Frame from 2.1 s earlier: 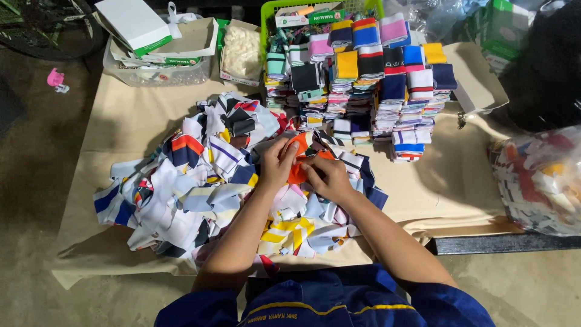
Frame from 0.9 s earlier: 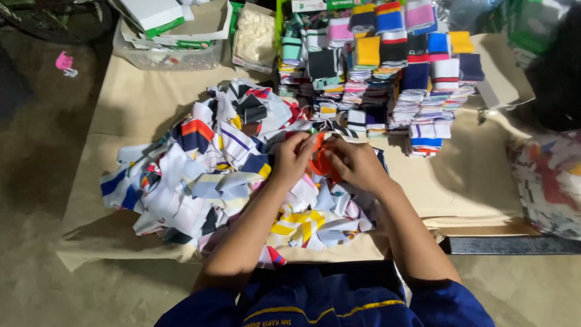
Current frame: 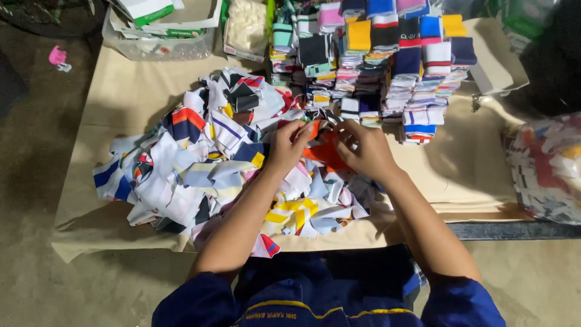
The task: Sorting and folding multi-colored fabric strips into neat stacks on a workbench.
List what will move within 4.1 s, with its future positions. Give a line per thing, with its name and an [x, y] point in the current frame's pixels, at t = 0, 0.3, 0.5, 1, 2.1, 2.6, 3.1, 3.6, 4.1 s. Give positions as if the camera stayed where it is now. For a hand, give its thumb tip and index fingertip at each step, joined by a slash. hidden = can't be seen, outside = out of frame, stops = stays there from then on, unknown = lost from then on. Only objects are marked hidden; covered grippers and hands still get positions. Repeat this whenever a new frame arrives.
orange fabric strip with white ends: [323, 150] [320, 151] [316, 146] [312, 143] [324, 138] [308, 130] [319, 142] [322, 148] [315, 140]
left hand: [310, 127]/[309, 138] [309, 129]/[310, 138] [307, 128]/[307, 139] [308, 128]/[309, 138] [310, 109]/[319, 112] [288, 93]/[294, 94] [311, 163]/[323, 127] [318, 143]/[315, 140] [301, 137]/[303, 138]
right hand: [340, 145]/[336, 129] [332, 142]/[329, 132] [323, 141]/[320, 131] [315, 141]/[319, 136] [332, 117]/[332, 102] [309, 142]/[302, 142] [318, 145]/[321, 153] [344, 142]/[340, 119] [322, 129]/[319, 124]

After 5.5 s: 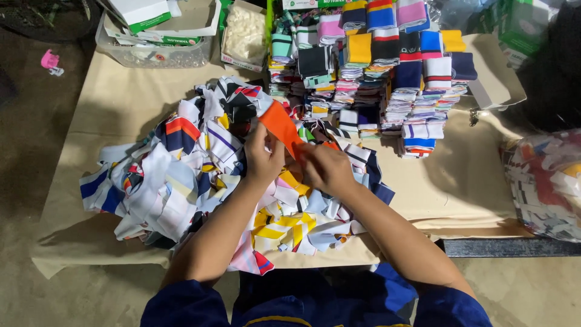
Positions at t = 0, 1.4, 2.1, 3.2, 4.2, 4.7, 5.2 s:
orange fabric strip with white ends: [287, 132] [284, 125] [284, 126] [279, 122] [308, 147] [311, 151] [319, 164]
left hand: [280, 128]/[283, 130] [284, 128]/[266, 107] [284, 126]/[268, 110] [275, 122]/[264, 109] [281, 141]/[278, 128] [309, 142]/[315, 139] [309, 168]/[304, 166]
right hand: [302, 158]/[302, 153] [306, 150]/[308, 148] [311, 145]/[315, 136] [315, 175]/[335, 170] [310, 152]/[310, 152] [318, 147]/[317, 145] [339, 150]/[344, 128]

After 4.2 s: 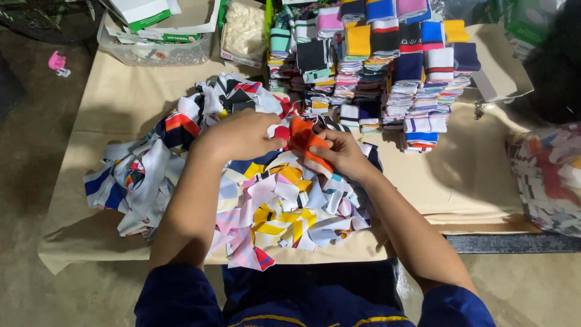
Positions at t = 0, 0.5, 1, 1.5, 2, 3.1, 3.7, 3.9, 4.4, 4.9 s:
orange fabric strip with white ends: [309, 144] [312, 147] [320, 161] [292, 132] [303, 147] [289, 136] [296, 144] [299, 152] [278, 146] [284, 152]
left hand: [281, 138]/[279, 124] [309, 138]/[315, 135] [310, 164]/[306, 162] [290, 119]/[300, 114] [305, 142]/[310, 145] [286, 117]/[277, 110] [298, 134]/[309, 119] [298, 136]/[302, 135] [279, 107]/[281, 103] [284, 125]/[296, 128]
right hand: [311, 149]/[312, 148] [318, 143]/[318, 141] [340, 146]/[345, 124] [324, 134]/[330, 138] [303, 156]/[308, 146] [321, 130]/[321, 132] [321, 136]/[324, 125] [336, 141]/[331, 133] [331, 129]/[331, 123] [329, 136]/[326, 124]

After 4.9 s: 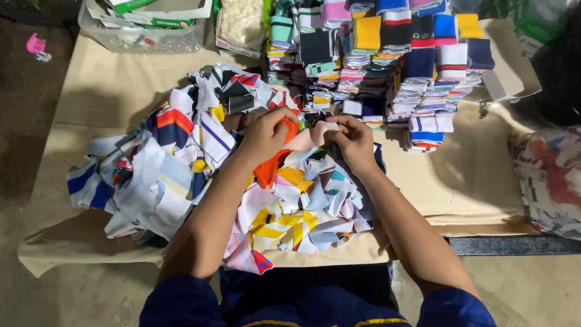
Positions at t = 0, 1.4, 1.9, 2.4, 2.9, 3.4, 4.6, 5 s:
orange fabric strip with white ends: [283, 148] [280, 147] [286, 168] [297, 154] [307, 156] stops
left hand: [283, 120]/[296, 123] [285, 121]/[289, 110] [329, 163]/[329, 152] [316, 131]/[328, 126] [327, 142]/[335, 123] [329, 137]/[331, 126] [328, 140]/[320, 136] [331, 145]/[323, 141]
right hand: [329, 131]/[327, 119] [327, 129]/[327, 112] [326, 130]/[326, 120] [329, 128]/[328, 125] [327, 130]/[324, 125] [328, 129]/[324, 126] [327, 136]/[325, 132] [331, 139]/[328, 137]

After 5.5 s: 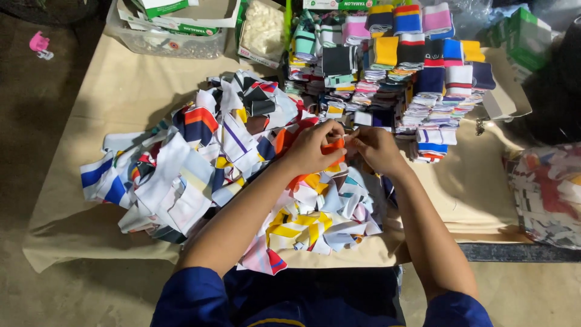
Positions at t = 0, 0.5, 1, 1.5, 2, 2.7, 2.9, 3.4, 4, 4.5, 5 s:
orange fabric strip with white ends: [325, 153] [333, 140] [382, 134] [367, 169] [357, 159] [358, 193] [345, 195] [350, 168] [361, 194] [354, 165] [355, 168]
left hand: [342, 153]/[343, 138] [353, 145]/[350, 133] [340, 136]/[347, 119] [287, 146]/[298, 142] [264, 132]/[267, 114] [287, 197]/[285, 211] [275, 200]/[266, 209] [269, 147]/[274, 139] [313, 192]/[319, 187] [290, 156]/[287, 150] [292, 153]/[288, 146]
right hand: [347, 140]/[345, 144] [383, 144]/[390, 134] [482, 121]/[474, 131] [457, 190]/[454, 208] [460, 179]/[451, 182] [448, 186]/[439, 188] [432, 185]/[427, 190] [439, 185]/[432, 188] [451, 186]/[441, 193] [445, 184]/[438, 186] [440, 185]/[436, 183]

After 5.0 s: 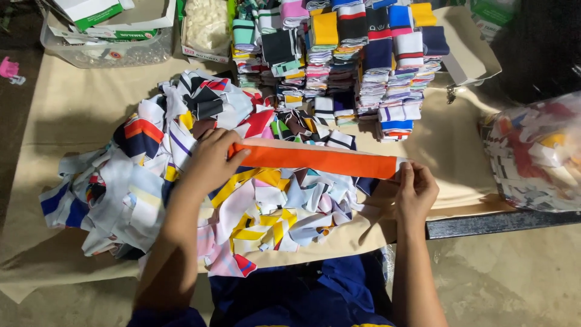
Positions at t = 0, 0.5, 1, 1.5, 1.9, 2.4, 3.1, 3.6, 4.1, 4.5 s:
orange fabric strip with white ends: [316, 159] [304, 156] [303, 150] [304, 138] [293, 135] [275, 128] [270, 116] [290, 138] stops
left hand: [247, 153]/[241, 146] [236, 144]/[234, 130] [226, 135]/[219, 108] [219, 117]/[218, 113] [215, 105]/[214, 101] [180, 106]/[183, 94] [163, 98]/[165, 89] [281, 114]/[285, 107] [299, 121]/[294, 112] [289, 121]/[290, 117]
right hand: [407, 164]/[403, 163] [397, 170]/[391, 163] [387, 166]/[402, 156] [405, 154]/[403, 156] [381, 133]/[382, 134] [376, 122]/[377, 119] [378, 125]/[377, 124] [316, 120]/[316, 117] [301, 110]/[295, 107] [299, 131]/[293, 100]

